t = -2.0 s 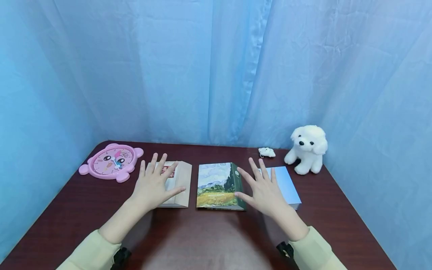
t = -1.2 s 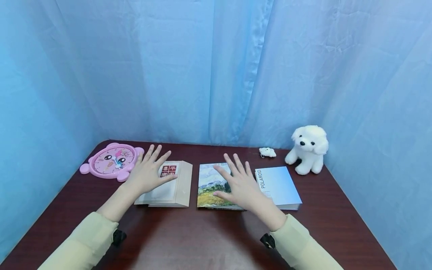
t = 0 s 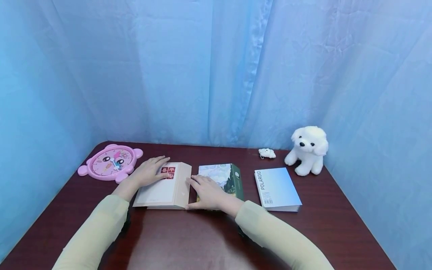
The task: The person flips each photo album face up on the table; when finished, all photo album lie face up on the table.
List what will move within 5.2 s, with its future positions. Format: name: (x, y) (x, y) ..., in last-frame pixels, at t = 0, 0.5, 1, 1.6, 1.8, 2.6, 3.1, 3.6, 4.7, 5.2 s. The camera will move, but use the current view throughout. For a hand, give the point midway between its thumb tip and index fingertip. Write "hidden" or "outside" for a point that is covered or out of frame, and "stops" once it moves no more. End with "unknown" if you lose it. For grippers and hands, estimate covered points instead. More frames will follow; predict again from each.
beige photo album with red characters: (165, 184) (165, 184) (166, 184) (168, 181) (169, 180) (173, 174) (177, 165) (182, 162) (175, 165) (173, 164)
left hand: (173, 165) (177, 167) (177, 166) (179, 161) (179, 160) (177, 152) (177, 145) (179, 140) (173, 140) (167, 138)
right hand: (190, 191) (189, 194) (188, 191) (188, 184) (188, 180) (186, 174) (185, 175) (184, 177) (190, 169) (193, 170)

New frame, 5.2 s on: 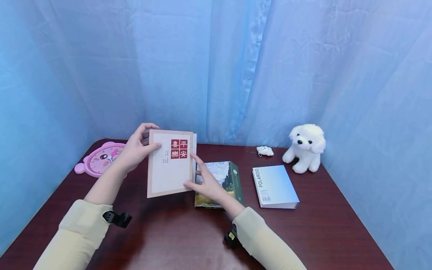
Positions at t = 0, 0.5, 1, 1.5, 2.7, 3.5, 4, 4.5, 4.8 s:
beige photo album with red characters: (171, 162) (169, 166) (166, 168) (163, 174) (160, 185) stops
left hand: (165, 136) (160, 139) (159, 148) (157, 155) (158, 167) (172, 161) (196, 170) (217, 188) (226, 194)
right hand: (192, 167) (188, 171) (184, 172) (183, 183) (185, 193) (195, 189) (218, 189) (235, 193) (238, 195)

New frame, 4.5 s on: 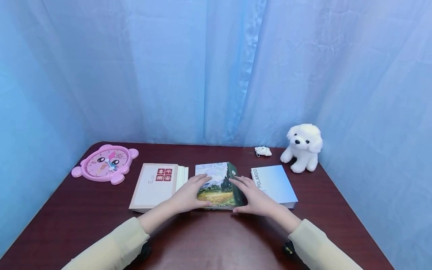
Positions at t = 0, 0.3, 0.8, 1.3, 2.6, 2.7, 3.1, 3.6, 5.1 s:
landscape painting photo album: (217, 185) (217, 185) (218, 185) (220, 184) (219, 183) (220, 182) (217, 181) (212, 177) (210, 163)
left hand: (216, 190) (225, 195) (228, 195) (229, 195) (223, 194) (223, 194) (222, 186) (217, 170) (211, 153)
right hand: (234, 193) (237, 195) (238, 194) (241, 191) (236, 190) (236, 189) (234, 186) (230, 177) (219, 174)

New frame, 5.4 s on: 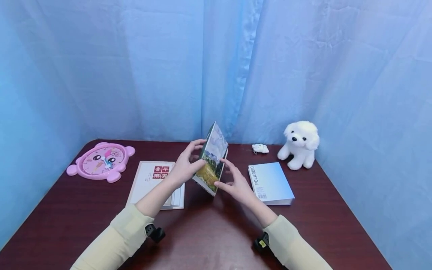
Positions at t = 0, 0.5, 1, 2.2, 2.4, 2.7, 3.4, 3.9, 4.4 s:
landscape painting photo album: (211, 159) (216, 159) (219, 162) (214, 176) (212, 179) stops
left hand: (210, 150) (211, 152) (211, 158) (204, 171) (202, 173) (200, 175) (200, 177) (199, 175) (212, 174)
right hand: (221, 170) (228, 168) (233, 169) (228, 181) (226, 182) (225, 184) (226, 187) (232, 185) (247, 180)

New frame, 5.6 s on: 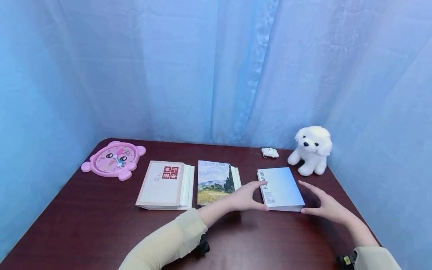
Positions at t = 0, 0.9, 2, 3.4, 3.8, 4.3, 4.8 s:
blue Polaroid photo album: (281, 187) (281, 187) (279, 184) (272, 180) (270, 179) (265, 175) (265, 174)
left hand: (271, 193) (271, 193) (268, 193) (268, 173) stops
right hand: (302, 195) (297, 193) (296, 187) (282, 182) (278, 179) (275, 181) (274, 181)

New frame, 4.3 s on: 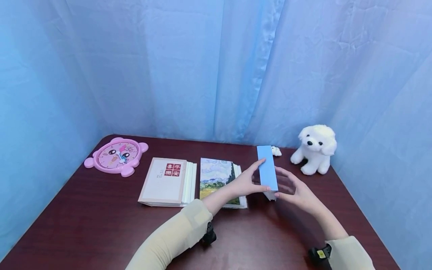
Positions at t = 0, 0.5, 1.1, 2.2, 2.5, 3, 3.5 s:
blue Polaroid photo album: (268, 173) (268, 173) (271, 173) (277, 183) (276, 184) stops
left hand: (270, 172) (270, 171) (270, 174) (267, 181) (265, 182) (259, 186) (260, 188)
right hand: (278, 180) (277, 179) (282, 179) (288, 182) (287, 184) stops

